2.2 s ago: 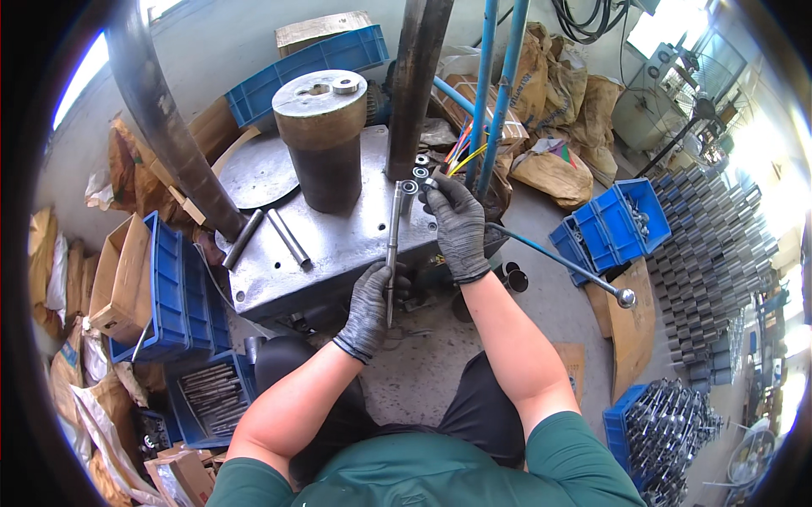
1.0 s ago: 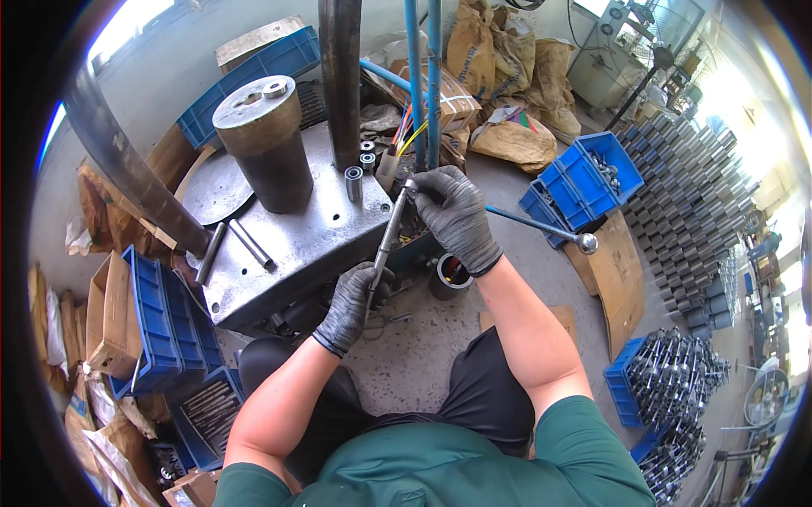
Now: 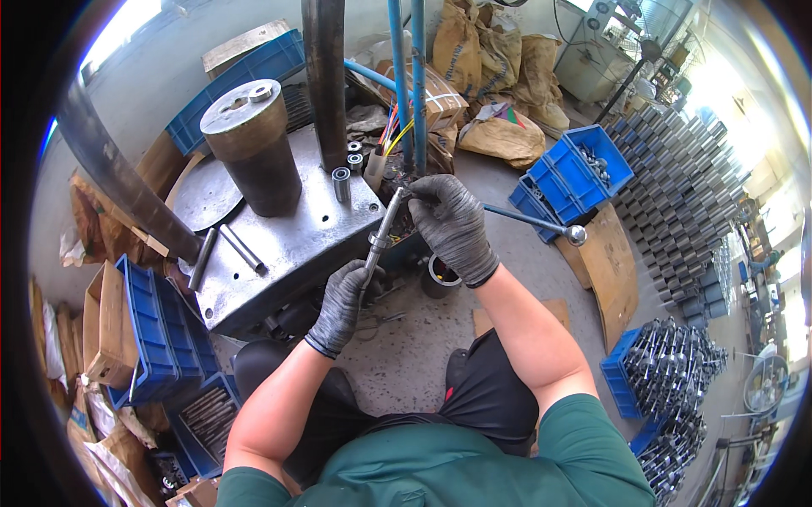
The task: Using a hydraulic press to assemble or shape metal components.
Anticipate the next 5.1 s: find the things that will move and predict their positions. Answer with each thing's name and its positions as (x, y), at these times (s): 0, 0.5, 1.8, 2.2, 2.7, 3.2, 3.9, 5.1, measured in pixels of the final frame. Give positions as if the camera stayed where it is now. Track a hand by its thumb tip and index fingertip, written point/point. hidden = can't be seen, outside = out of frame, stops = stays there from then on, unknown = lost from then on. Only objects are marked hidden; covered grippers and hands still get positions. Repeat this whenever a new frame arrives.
steel shaft: (376, 253) (379, 255) (441, 266) (561, 367) (546, 418) (551, 391) (536, 391) (535, 388)
left hand: (365, 269)/(381, 274) (370, 270)/(382, 276) (394, 287)/(397, 277) (392, 316)/(399, 305) (380, 332)/(388, 324) (376, 334)/(381, 325) (366, 334)/(368, 327) (349, 335)/(351, 330)
right hand: (416, 204)/(418, 192) (420, 198)/(422, 193) (427, 260)/(423, 256) (569, 352)/(566, 357) (565, 418)/(555, 420) (556, 383)/(554, 388) (524, 388)/(538, 385) (531, 383)/(546, 383)

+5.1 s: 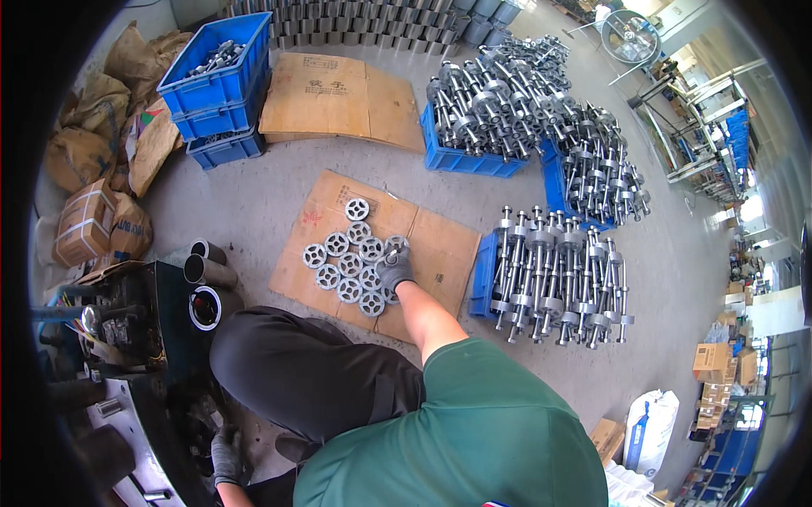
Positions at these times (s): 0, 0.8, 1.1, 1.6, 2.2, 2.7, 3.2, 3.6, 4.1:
steel shaft: (392, 257) (377, 241) (371, 247) (396, 224) (308, 265) (188, 456) (183, 466) (178, 466) (147, 487)
small ball bearing: hidden hidden hidden (392, 207) (313, 235) (175, 461) (177, 473) (170, 475) (138, 490)
spoked metal wheel: (397, 247) (395, 245) (386, 251) (402, 257) (282, 343) (214, 461) (197, 457) (193, 457) (162, 488)
blue press lever with ball knob: (96, 324) (96, 324) (96, 324) (96, 324) (96, 324) (96, 324) (109, 342) stops
left hand: (237, 436)/(235, 430) (238, 435)/(234, 428) (240, 443)/(235, 437) (244, 435)/(238, 430) (226, 423)/(215, 409) (190, 446)/(194, 436) (183, 449)/(186, 440) (177, 449)/(179, 448) (145, 471)/(140, 469)
right hand: (384, 259)/(396, 241) (374, 254)/(387, 239) (370, 259)/(383, 243) (391, 252)/(392, 261) (275, 313)/(269, 307) (179, 468)/(166, 445) (115, 314)/(107, 296) (110, 327)/(105, 309) (108, 332)/(104, 318)

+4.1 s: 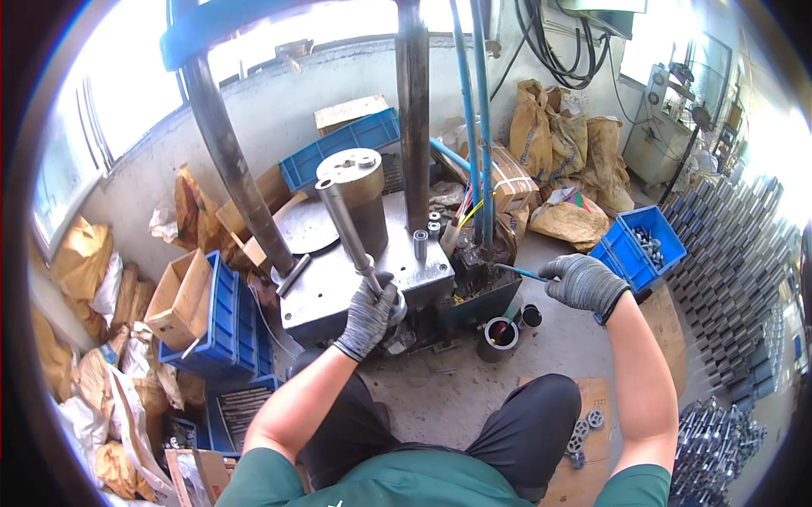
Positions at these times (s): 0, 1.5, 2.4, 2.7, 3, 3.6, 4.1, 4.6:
steel shaft: (373, 280) (338, 124) (340, 120) (340, 119) (339, 119) (339, 121) (342, 125) (341, 129)
small ball bearing: (365, 266) (333, 102) (337, 102) stops
spoked metal wheel: (393, 308) (348, 159) stops
steel sleeve tube: (343, 223) (328, 69) (335, 69) (334, 69) (335, 69) (334, 74) (338, 79) (340, 83)
blue press lever with ball knob: (529, 274) (519, 274) (524, 296) (522, 295) (522, 296) (522, 296) (535, 237) (525, 296)
left hand: (395, 287)/(393, 280) (352, 137)/(346, 137) (348, 128)/(349, 132) (348, 128)/(349, 132) (348, 129)/(349, 133) (348, 129)/(349, 134) (345, 124)/(353, 128) (342, 124)/(352, 129)
right hand: (551, 287)/(547, 275) (546, 304)/(540, 292) (548, 345)/(553, 343) (547, 345)/(555, 344) (547, 344)/(555, 343) (549, 343)/(554, 343) (568, 167)/(569, 166) (557, 349)/(549, 345)

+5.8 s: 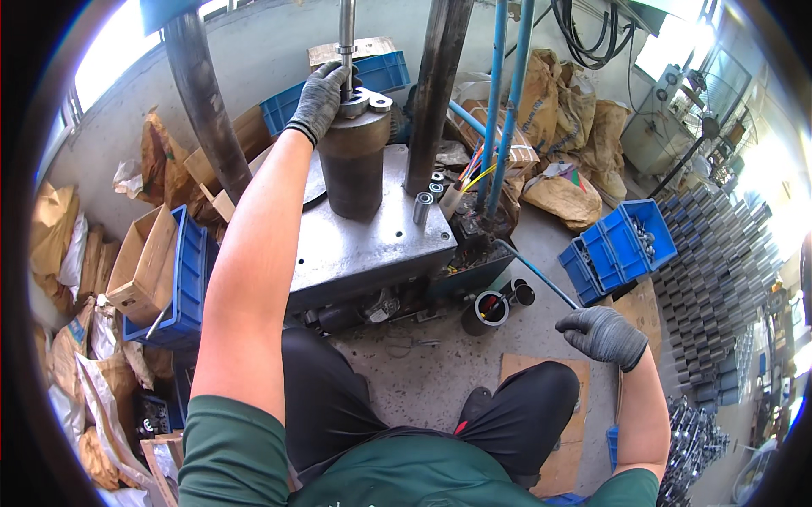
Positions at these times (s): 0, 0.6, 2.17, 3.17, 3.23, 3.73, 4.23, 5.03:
blue press lever with ball knob: (543, 278) (541, 275) (550, 219) hidden hidden hidden hidden (565, 267)
right hand: (570, 335)/(562, 325) (571, 330)/(561, 319) (587, 146)/(592, 154) (563, 114)/(575, 120) (561, 113)/(575, 120) (563, 113)/(577, 120) (587, 149)/(590, 146) (436, 211)/(435, 197)

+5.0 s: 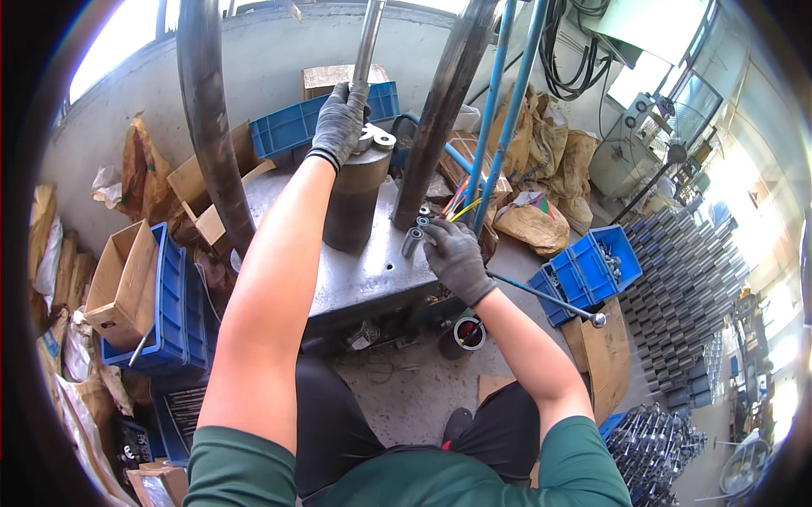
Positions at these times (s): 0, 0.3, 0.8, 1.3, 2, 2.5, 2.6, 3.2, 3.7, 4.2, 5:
steel shaft: (357, 99) (357, 102) (357, 106) (349, 105) (349, 81) (367, 86) (366, 83) (366, 83) (377, 81) stops
small ball bearing: (359, 85) (360, 88) (360, 90) (350, 91) (333, 62) (361, 55) (361, 52) (360, 52) (381, 49) stops
spoked metal wheel: (359, 139) (362, 139) (360, 141) (358, 131) (368, 104) (378, 102) (377, 100) (375, 99) (382, 100) stops
steel sleeve tube: (368, 41) (370, 43) (368, 45) (357, 43) (307, 21) (354, 4) (356, 3) (359, 3) (392, 5) stops
blue press lever with ball knob: (543, 295) (543, 295) (543, 295) (543, 295) (543, 295) (535, 289) (533, 287) (539, 253) (537, 261) (536, 277) (526, 286)
small ball bearing: (422, 221) (422, 223) hidden hidden hidden (374, 141) stops
left hand: (367, 82)/(364, 97) (373, 89)/(365, 98) (368, 105)/(363, 98) (361, 95)/(356, 94) (354, 60)/(349, 71) (380, 56)/(370, 59) (379, 55)/(370, 57) (378, 56)/(369, 57) (397, 57)/(387, 59) stops
right hand: (429, 246)/(429, 233) (414, 243)/(418, 232) (408, 180)/(411, 170) (373, 140)/(376, 133) (365, 142)/(378, 133) (510, 279)/(508, 265) (550, 303)/(554, 293) (575, 198)/(577, 190) (578, 222)/(579, 216) (583, 266)/(583, 260) (567, 314)/(554, 303)

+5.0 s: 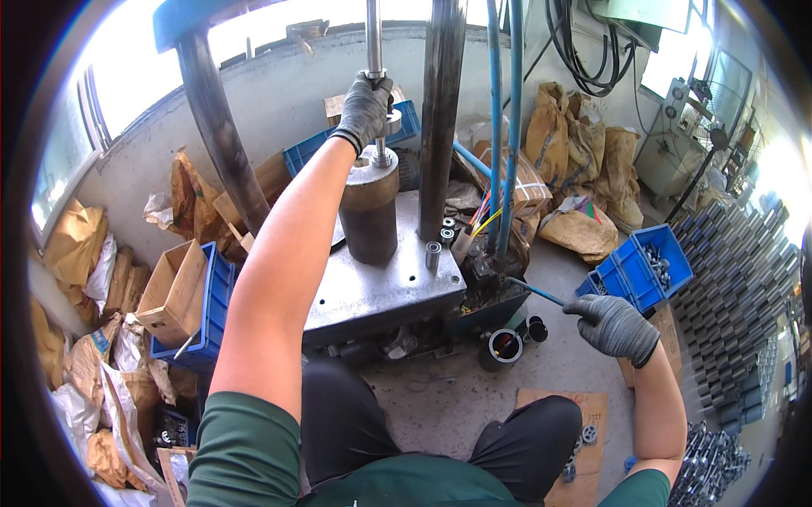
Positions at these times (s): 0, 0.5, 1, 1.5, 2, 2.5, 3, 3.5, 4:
blue press lever with ball knob: (543, 294) (544, 321) (547, 315) (546, 310) (555, 270) (553, 286) (543, 308) (547, 313) (548, 315)
right hand: (585, 323)/(572, 311) (568, 388)/(564, 383) (575, 373)/(568, 365) (575, 366)/(568, 357) (593, 220)/(595, 213) (592, 281)/(584, 263) (573, 358)/(564, 349) (574, 372)/(570, 367) (574, 372)/(569, 365)

